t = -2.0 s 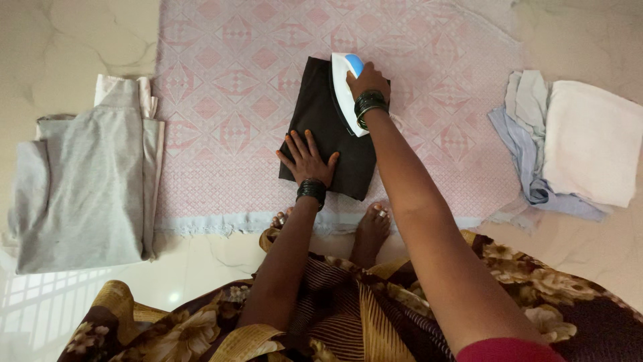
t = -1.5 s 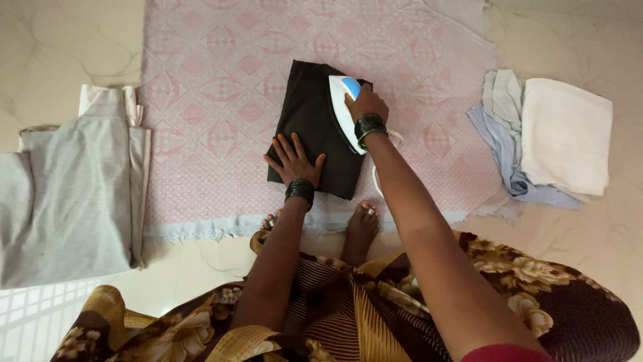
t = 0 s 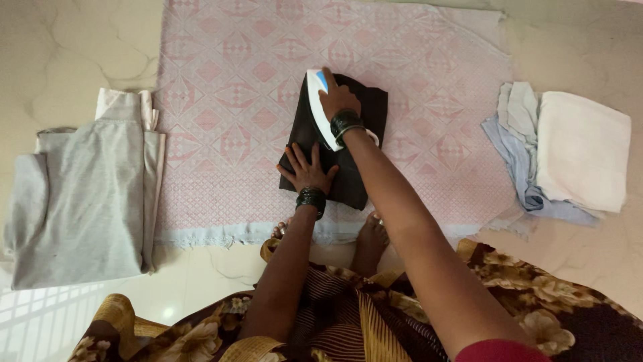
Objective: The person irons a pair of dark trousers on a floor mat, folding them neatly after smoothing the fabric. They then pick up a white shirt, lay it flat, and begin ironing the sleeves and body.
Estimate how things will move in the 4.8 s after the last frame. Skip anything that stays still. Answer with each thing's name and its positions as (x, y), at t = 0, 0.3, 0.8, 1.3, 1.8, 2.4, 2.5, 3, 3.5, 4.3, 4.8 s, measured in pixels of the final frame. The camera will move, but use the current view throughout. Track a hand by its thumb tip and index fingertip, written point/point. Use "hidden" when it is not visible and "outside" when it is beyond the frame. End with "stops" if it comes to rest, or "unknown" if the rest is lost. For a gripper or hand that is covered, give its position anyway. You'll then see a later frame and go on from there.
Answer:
white and blue iron: (323, 107) (332, 107) (365, 132) (409, 138) (423, 140) (420, 154) stops
dark folded trousers: (331, 153) (331, 151) (333, 141) (339, 139) (336, 141) (321, 100) (307, 89) (315, 138) (317, 141) stops
left hand: (338, 168)/(315, 142) (338, 169)/(314, 144) (336, 175)/(314, 146) (310, 150)/(287, 135) (309, 145)/(304, 146) (324, 131)/(321, 89) (337, 134)/(340, 86) (350, 179)/(347, 158) (341, 194)/(333, 158) (325, 168)/(306, 147) (277, 151)/(235, 157)
right hand: (319, 93)/(327, 67) (329, 91)/(338, 66) (363, 114)/(375, 92) (410, 122)/(426, 102) (419, 118)/(442, 98) (338, 111)/(331, 95) (364, 100)/(329, 88) (380, 120)/(395, 124) (362, 137)/(371, 125) (328, 117)/(340, 96) (349, 155)/(375, 148)

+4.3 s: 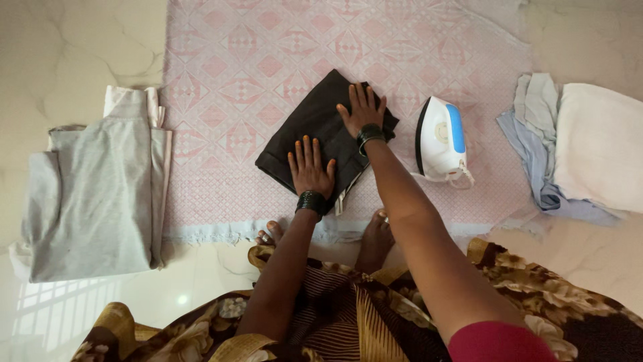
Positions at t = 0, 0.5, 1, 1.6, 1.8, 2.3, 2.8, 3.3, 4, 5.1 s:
dark folded trousers: (327, 133) (328, 136) (321, 129) (66, 141) (92, 191) (94, 181) outside (82, 186) (106, 183) (106, 183)
folded white cloth: (601, 146) (601, 146) (601, 146) (601, 146) (601, 146) (601, 146) (601, 146) (601, 146) (601, 146) (627, 159)
left hand: (333, 160)/(314, 139) (285, 142)/(244, 148) (289, 137)/(268, 146) (34, 163)/(41, 157) (96, 232)/(83, 233) (96, 212)/(106, 205) (24, 183)/(39, 174) (81, 226)/(69, 250) (253, 163)/(247, 152) (282, 148)/(284, 145)
right hand: (337, 107)/(350, 85) (359, 147)/(387, 140) (331, 140)/(349, 128) (135, 164)/(161, 128) (178, 239)/(181, 205) (195, 239)/(190, 215) (199, 234)/(193, 213) (203, 236)/(196, 217) (388, 64)/(388, 44) (600, 166)/(614, 164)

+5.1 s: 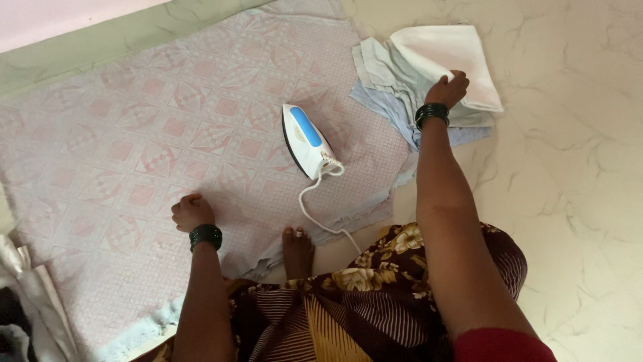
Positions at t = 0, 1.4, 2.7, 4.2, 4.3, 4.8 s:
folded white cloth: (452, 62) (456, 45) (461, 141) stops
off-white button-up shirt: (394, 74) (394, 74) (415, 52) (270, 126) (229, 175) (201, 205)
left hand: (197, 201)/(198, 197) (212, 199)/(213, 197) (219, 194)/(219, 192) (181, 186)/(205, 174) (155, 192)/(187, 172) (146, 197)/(149, 169)
right hand: (447, 76)/(454, 70) (501, 59)/(509, 56) (419, 99)/(421, 102) (237, 115)/(210, 84) (228, 180)/(193, 158) (168, 215)/(163, 172)

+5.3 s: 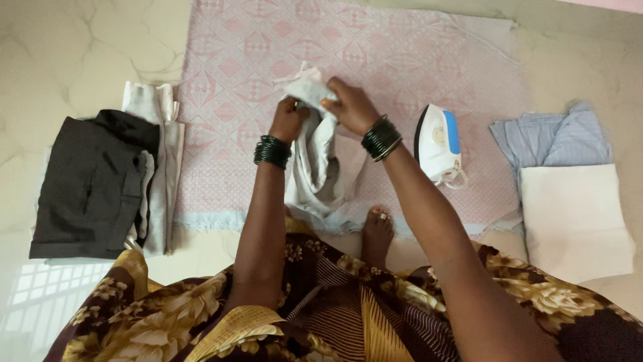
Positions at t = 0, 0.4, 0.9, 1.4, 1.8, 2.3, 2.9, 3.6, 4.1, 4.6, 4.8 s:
off-white button-up shirt: (316, 146) (346, 96) (360, 111) (343, 74) (344, 79) (350, 76) (343, 105) stops
left hand: (306, 111)/(312, 87) (244, 90)/(230, 64) (299, 91)/(295, 94) (272, 74)/(274, 71) (242, 125)/(234, 128) (249, 127)/(257, 121) (324, 145)/(321, 146) (339, 157)/(341, 145) (339, 159)/(335, 155) (335, 153)/(331, 151) (333, 150)/(330, 150)
right hand: (326, 101)/(332, 92) (474, 49)/(485, 46) (510, 60)/(529, 61) (384, 1)/outside (335, 134)/(349, 108) (408, 109)/(392, 92) (348, 150)/(344, 149) (348, 159)/(346, 154) (346, 153)/(345, 153) (341, 151)/(344, 148) (345, 143)/(346, 138)

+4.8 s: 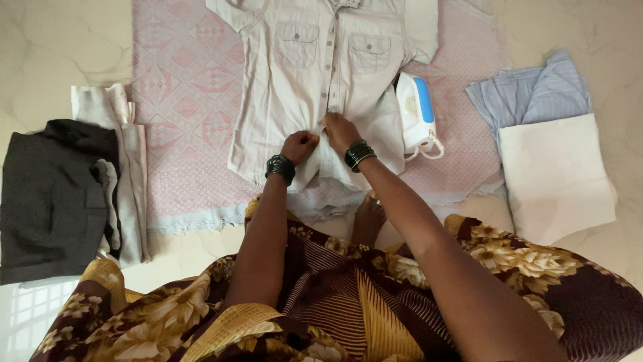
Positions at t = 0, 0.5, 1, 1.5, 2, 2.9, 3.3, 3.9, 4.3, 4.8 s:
off-white button-up shirt: (323, 87) (325, 89) (322, 64) (290, 161) (282, 153) (295, 154) (291, 163) stops
left hand: (314, 139)/(312, 139) (251, 132)/(238, 118) (171, 82)/(164, 71) (194, 59)/(190, 42) (310, 147)/(304, 139) (287, 138)/(293, 126) (301, 134)/(303, 125) (312, 119)/(309, 113) (310, 118)/(308, 113) (306, 118)/(306, 125)
right hand: (325, 130)/(326, 125) (385, 115)/(387, 97) (439, 44)/(426, 41) (424, 46)/(430, 32) (358, 106)/(359, 96) (330, 113)/(317, 99) (331, 114)/(325, 112) (319, 113)/(315, 107) (316, 116)/(313, 110) (320, 112)/(320, 106)

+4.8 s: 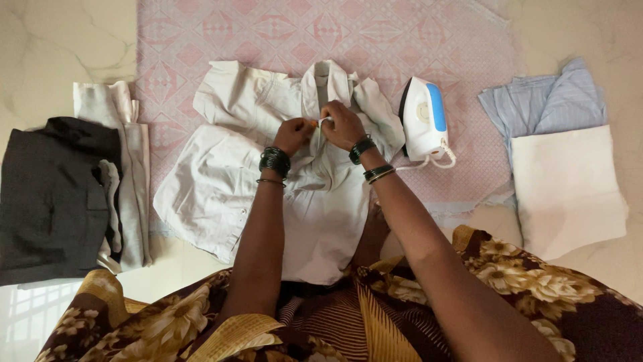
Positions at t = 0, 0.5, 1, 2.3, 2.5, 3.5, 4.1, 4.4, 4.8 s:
off-white button-up shirt: (299, 171) (297, 171) (297, 177) (294, 182) (293, 181) (185, 69) (207, 87) (208, 93) (214, 97)
left hand: (312, 124)/(312, 131) (304, 134)/(296, 139) (282, 97)/(285, 96) (266, 116)/(263, 111) (256, 119)/(248, 113) outside (318, 139)/(323, 135) (323, 163)/(333, 160) (329, 175)/(339, 164)
right hand: (327, 119)/(326, 113) (335, 109)/(331, 98) (343, 88)/(346, 77) (386, 76)/(368, 59) (384, 104)/(384, 86) (338, 122)/(329, 103) (329, 128)/(326, 123) (323, 125)/(318, 113) (389, 101)/(392, 85)

